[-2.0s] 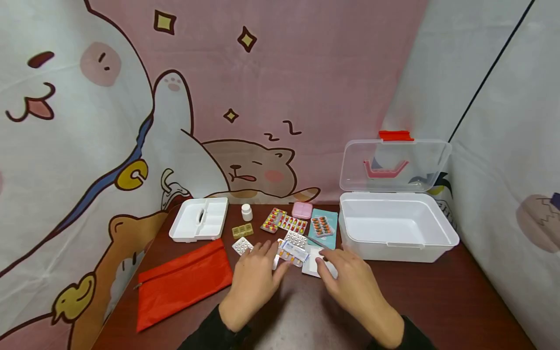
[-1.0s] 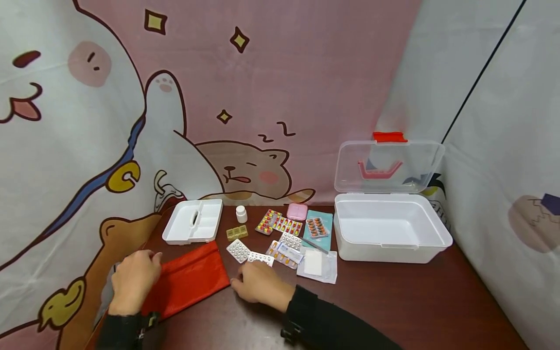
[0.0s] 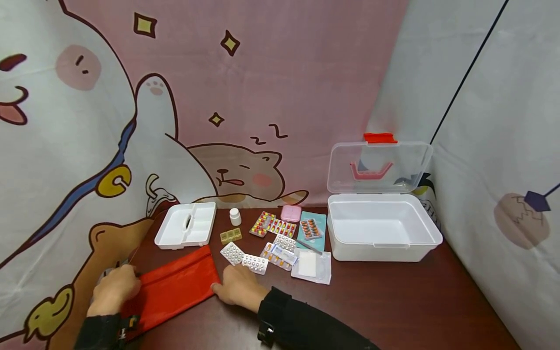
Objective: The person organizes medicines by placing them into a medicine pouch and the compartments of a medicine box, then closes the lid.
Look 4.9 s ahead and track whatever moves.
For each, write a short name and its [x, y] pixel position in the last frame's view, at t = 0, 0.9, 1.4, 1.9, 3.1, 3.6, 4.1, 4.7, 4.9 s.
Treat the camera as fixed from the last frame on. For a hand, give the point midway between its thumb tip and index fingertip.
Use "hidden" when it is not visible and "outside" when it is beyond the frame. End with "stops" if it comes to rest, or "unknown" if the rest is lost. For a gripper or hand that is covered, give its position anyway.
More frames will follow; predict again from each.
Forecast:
red zippered pouch: [173, 288] [175, 283] [194, 260] [218, 251] [238, 248] [240, 250] [240, 256] [228, 251] [226, 251]
left hand: [136, 284] [135, 269] [151, 249] [175, 244] [211, 243] [229, 245] [233, 243] [224, 241] [223, 241]
right hand: [223, 292] [224, 299] [242, 279] [265, 269] [282, 263] [284, 253] [279, 242] [247, 249] [241, 254]

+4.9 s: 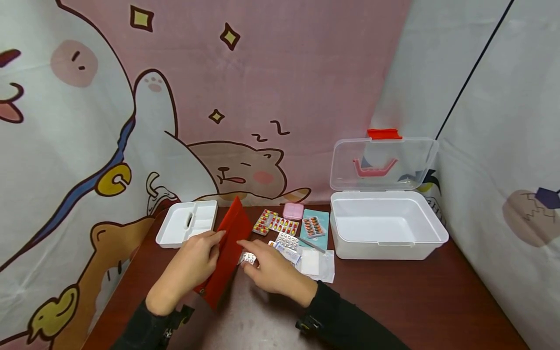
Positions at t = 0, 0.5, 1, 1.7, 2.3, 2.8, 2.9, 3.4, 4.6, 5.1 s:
left hand: [224, 241] [225, 242] [223, 244] [217, 245] [218, 248] [219, 247] [218, 247] [216, 248] [215, 249] [211, 248]
right hand: [243, 253] [233, 256] [234, 261] [247, 267] [250, 272] [248, 273] [247, 273] [247, 274] [282, 238] [285, 251]

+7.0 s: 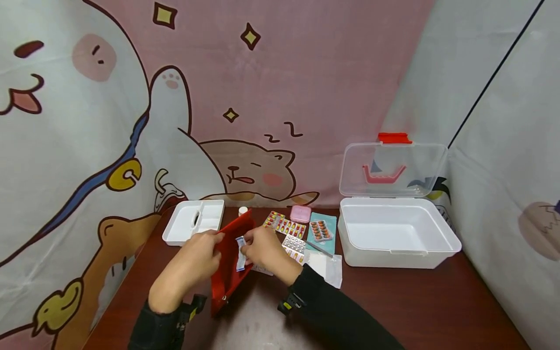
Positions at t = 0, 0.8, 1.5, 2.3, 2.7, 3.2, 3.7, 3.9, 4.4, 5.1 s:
small white and blue sachet: [242, 254] [230, 262] [230, 262] [230, 262] [230, 262] [230, 262] [230, 262] [230, 262] [230, 262] hidden
silver blister pack of white pills: [264, 265] [264, 265] [264, 265] [256, 263] [254, 263] [266, 258] [274, 242] [271, 237] [255, 234] [241, 253]
right hand: [244, 249] [243, 250] [264, 241] [262, 262] [259, 260] [264, 252] [275, 234] [273, 229] [257, 224] [242, 243]

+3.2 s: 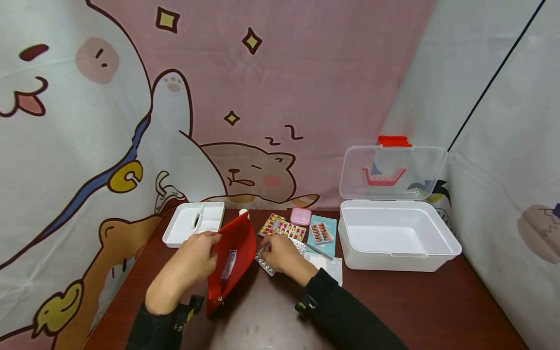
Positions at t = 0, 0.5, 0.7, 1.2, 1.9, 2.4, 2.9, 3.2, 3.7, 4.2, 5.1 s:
silver blister pack of white pills: [266, 260] [275, 243] [272, 239] [256, 235] [242, 254] [240, 263] [234, 262] stops
silver blister pack of white pills: hidden hidden hidden hidden hidden hidden hidden hidden hidden [255, 262] [273, 228]
right hand: [264, 254] [275, 236] [273, 231] [257, 226] [242, 245] [244, 245] [260, 228] [262, 243] [257, 255] [263, 257] [283, 228]

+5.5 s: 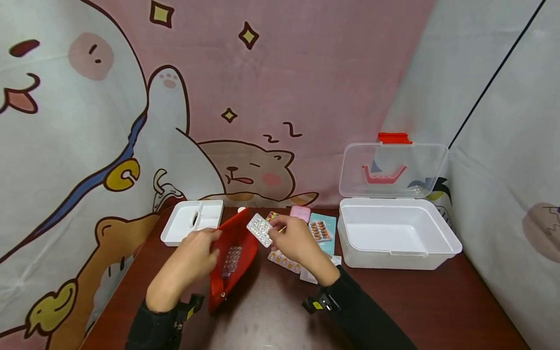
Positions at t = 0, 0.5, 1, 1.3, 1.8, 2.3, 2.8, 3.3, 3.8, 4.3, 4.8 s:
silver blister pack of white pills: [261, 229] [246, 247] [241, 249] [238, 256] [234, 267] stops
white gauze pad packet: [315, 272] [315, 272] [315, 272] [315, 272] [315, 272] [315, 272] [315, 272] [315, 272] [308, 268] [310, 263] [313, 260]
right hand: [271, 231] [251, 242] [248, 246] [246, 250] [238, 257] [260, 247] [292, 236] [308, 256] [314, 280] [313, 269] [315, 267]

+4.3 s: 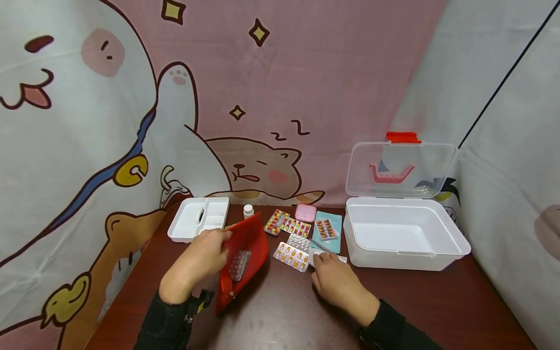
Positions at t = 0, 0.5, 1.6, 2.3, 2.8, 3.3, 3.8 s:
white gauze pad packet: [322, 261] [324, 257] [300, 239] [263, 235] [248, 251] [239, 266] [240, 269]
right hand: [319, 268] [321, 265] [305, 228] [268, 232] [252, 253] [243, 264] [242, 266]

